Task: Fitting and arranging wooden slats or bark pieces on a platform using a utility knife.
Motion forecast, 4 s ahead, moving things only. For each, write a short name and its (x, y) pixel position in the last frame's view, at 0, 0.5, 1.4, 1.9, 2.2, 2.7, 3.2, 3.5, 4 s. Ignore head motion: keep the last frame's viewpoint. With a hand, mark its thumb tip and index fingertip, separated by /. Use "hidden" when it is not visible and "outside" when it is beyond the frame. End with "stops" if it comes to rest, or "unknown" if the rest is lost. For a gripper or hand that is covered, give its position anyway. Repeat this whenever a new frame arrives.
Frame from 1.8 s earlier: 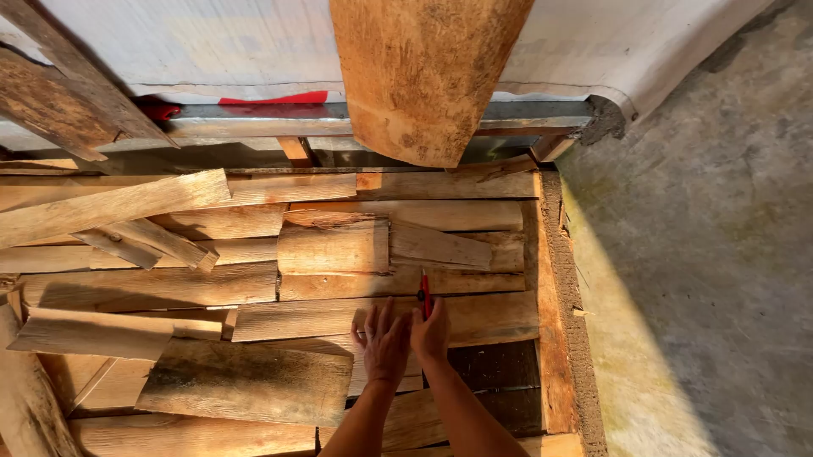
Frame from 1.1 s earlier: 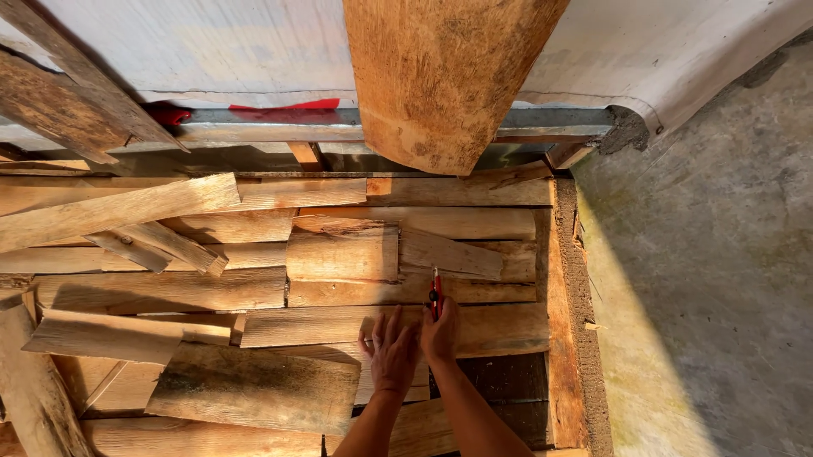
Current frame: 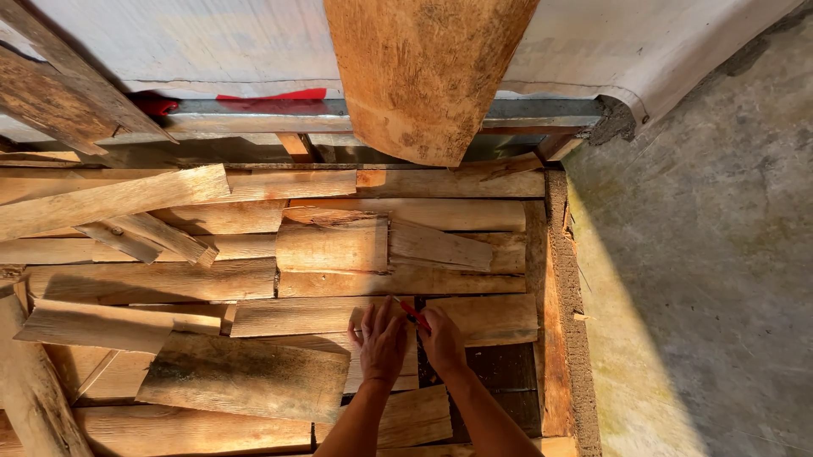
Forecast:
red utility knife: (414, 315) (432, 304) (509, 183) (544, 296) (544, 310) (560, 314) (547, 308) stops
left hand: (406, 329)/(404, 318) (406, 327)/(406, 317) (408, 325)/(407, 311) (410, 321)/(408, 311) (417, 331)/(411, 319) (419, 343)/(416, 321) stops
right hand: (418, 324)/(421, 315) (426, 317)/(434, 319) (497, 193)/(493, 189) (524, 308)/(543, 299) (521, 320)/(534, 320) (532, 320)/(540, 322) (521, 317)/(530, 320) stops

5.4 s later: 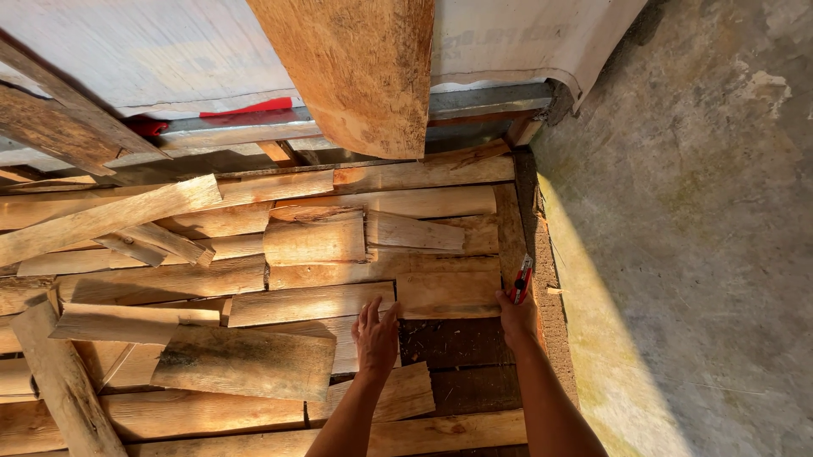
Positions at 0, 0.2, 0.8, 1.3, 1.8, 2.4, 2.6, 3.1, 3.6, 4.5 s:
red utility knife: (522, 281) (524, 280) (521, 279) (510, 278) (524, 289) (433, 368) (429, 369) (439, 372) (447, 374) (397, 369)
short grainy brown veneer piece: (386, 394) (386, 394) (386, 394) (386, 394) (386, 394) (372, 403) (367, 399) (369, 399) (373, 397) (344, 417)
left hand: (395, 323)/(397, 304) (396, 323)/(396, 303) (396, 321)/(395, 301) (395, 320)/(397, 305) (383, 316)/(383, 298) (359, 405)/(358, 397) (295, 400)/(279, 401) (257, 389)/(262, 383) (262, 387)/(265, 385) (255, 394)/(258, 389)
right hand: (498, 291)/(508, 287) (499, 291)/(509, 294) (497, 290)/(506, 284) (493, 293)/(505, 292) (503, 302)/(517, 302) (418, 393)/(431, 385) (415, 394)/(429, 391) (423, 394)/(433, 394) (429, 396)/(438, 396) (378, 389)/(384, 386)

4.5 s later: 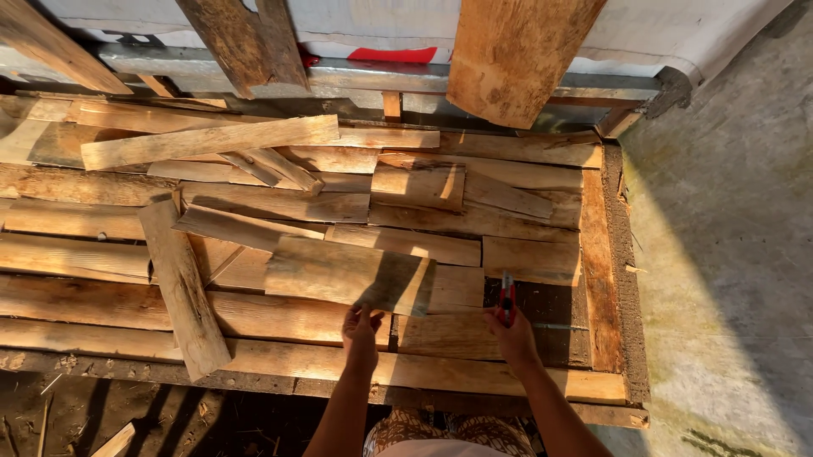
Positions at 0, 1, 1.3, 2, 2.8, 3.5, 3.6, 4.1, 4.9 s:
red utility knife: (507, 298) (546, 321) (569, 282) (546, 290) (522, 310) (492, 291) (486, 285) (497, 286) (516, 300)
wide dark-stained veneer sheet: (351, 274) (451, 332) (496, 240) (533, 198) stops
wide pale veneer slat: (445, 286) (445, 286) (445, 286) (445, 286) (445, 286) (445, 286) (445, 286) (380, 278) (382, 277)
left hand: (368, 305)/(369, 302) (317, 313)/(332, 310) (387, 311)/(387, 309) (392, 323)/(389, 318) (392, 324)/(393, 317) (407, 330)/(400, 305) (407, 330)/(400, 301) (406, 330)/(394, 301) (400, 321)/(394, 306)
right hand: (487, 313)/(491, 313) (527, 334)/(537, 335) (545, 283)/(558, 279) (530, 307)/(536, 308) (510, 330)/(515, 328) (485, 306)/(492, 302) (478, 302)/(485, 300) (483, 302)/(489, 301) (507, 316)/(517, 316)

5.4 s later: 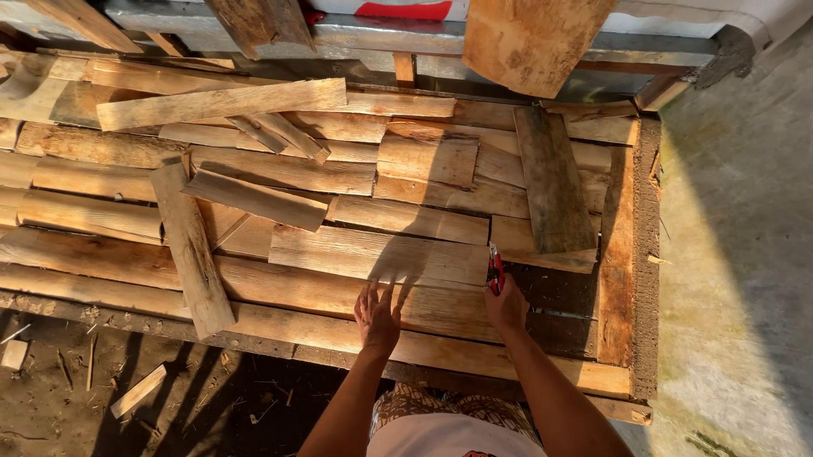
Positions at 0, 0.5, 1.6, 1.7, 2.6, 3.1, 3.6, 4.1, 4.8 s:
red utility knife: (495, 270) (502, 259) (509, 260) (513, 261) (518, 266) (517, 264) (517, 266) (508, 259) (511, 258)
right hand: (484, 286)/(495, 283) (484, 275)/(496, 276) (488, 273)/(497, 274) (491, 273)/(500, 277) (497, 278)/(506, 279) (497, 276)/(505, 279) (498, 278)/(504, 281) (489, 275)/(499, 276) (493, 274)/(502, 273)

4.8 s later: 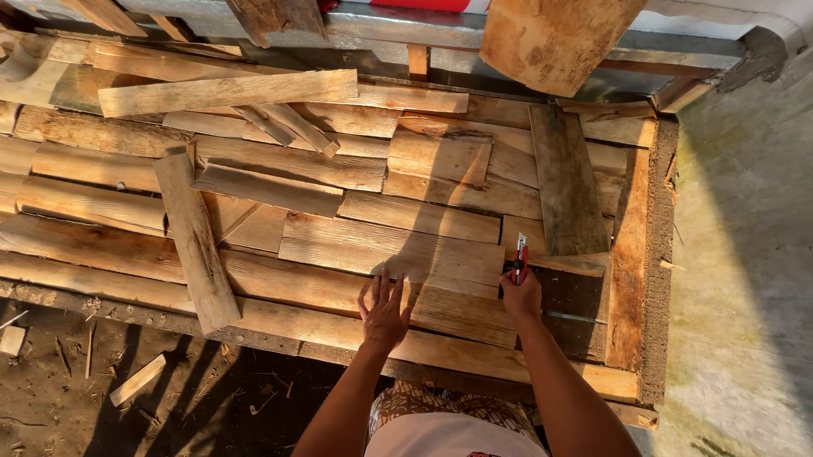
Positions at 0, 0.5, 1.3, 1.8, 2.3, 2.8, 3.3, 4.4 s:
red utility knife: (520, 260) (504, 280) (541, 297) (544, 296) (545, 298) (555, 296) (541, 290) (545, 294)
right hand: (500, 276)/(509, 275) (486, 299)/(508, 291) (522, 309)/(541, 309) (519, 312)/(529, 311) (521, 317)/(531, 316) (529, 313)/(539, 313) (521, 308)/(530, 305) (525, 309)/(534, 303)

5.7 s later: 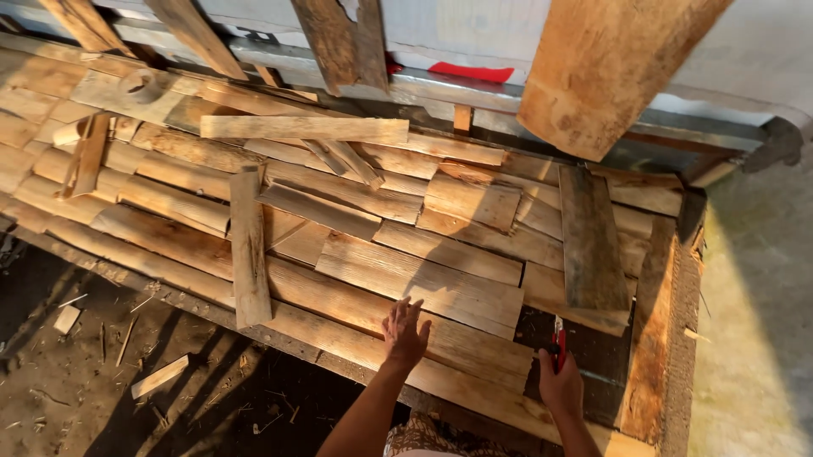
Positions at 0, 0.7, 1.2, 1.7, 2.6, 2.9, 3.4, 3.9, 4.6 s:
red utility knife: (559, 345) (513, 334) (458, 334) (386, 333) (367, 300) hidden hidden hidden hidden
long narrow pale veneer strip: (305, 128) (305, 128) (305, 128) (305, 128) (305, 128) (305, 128) (295, 143) (305, 146) (306, 144)
left hand: (429, 322)/(420, 300) (438, 334)/(433, 329) (357, 311)/(363, 321) (317, 310)/(309, 320) (298, 255)/(298, 266) (287, 202)/(293, 205) (298, 161)/(305, 169) (314, 152)/(320, 158) (309, 147)/(314, 149)
right hand: (542, 349)/(552, 359) (507, 343)/(508, 344) (450, 340)/(457, 343) (378, 335)/(386, 342) (369, 267)/(384, 261) (319, 199)/(332, 181) (311, 159)/(322, 127) (305, 155)/(321, 123) (326, 149)/(317, 124)

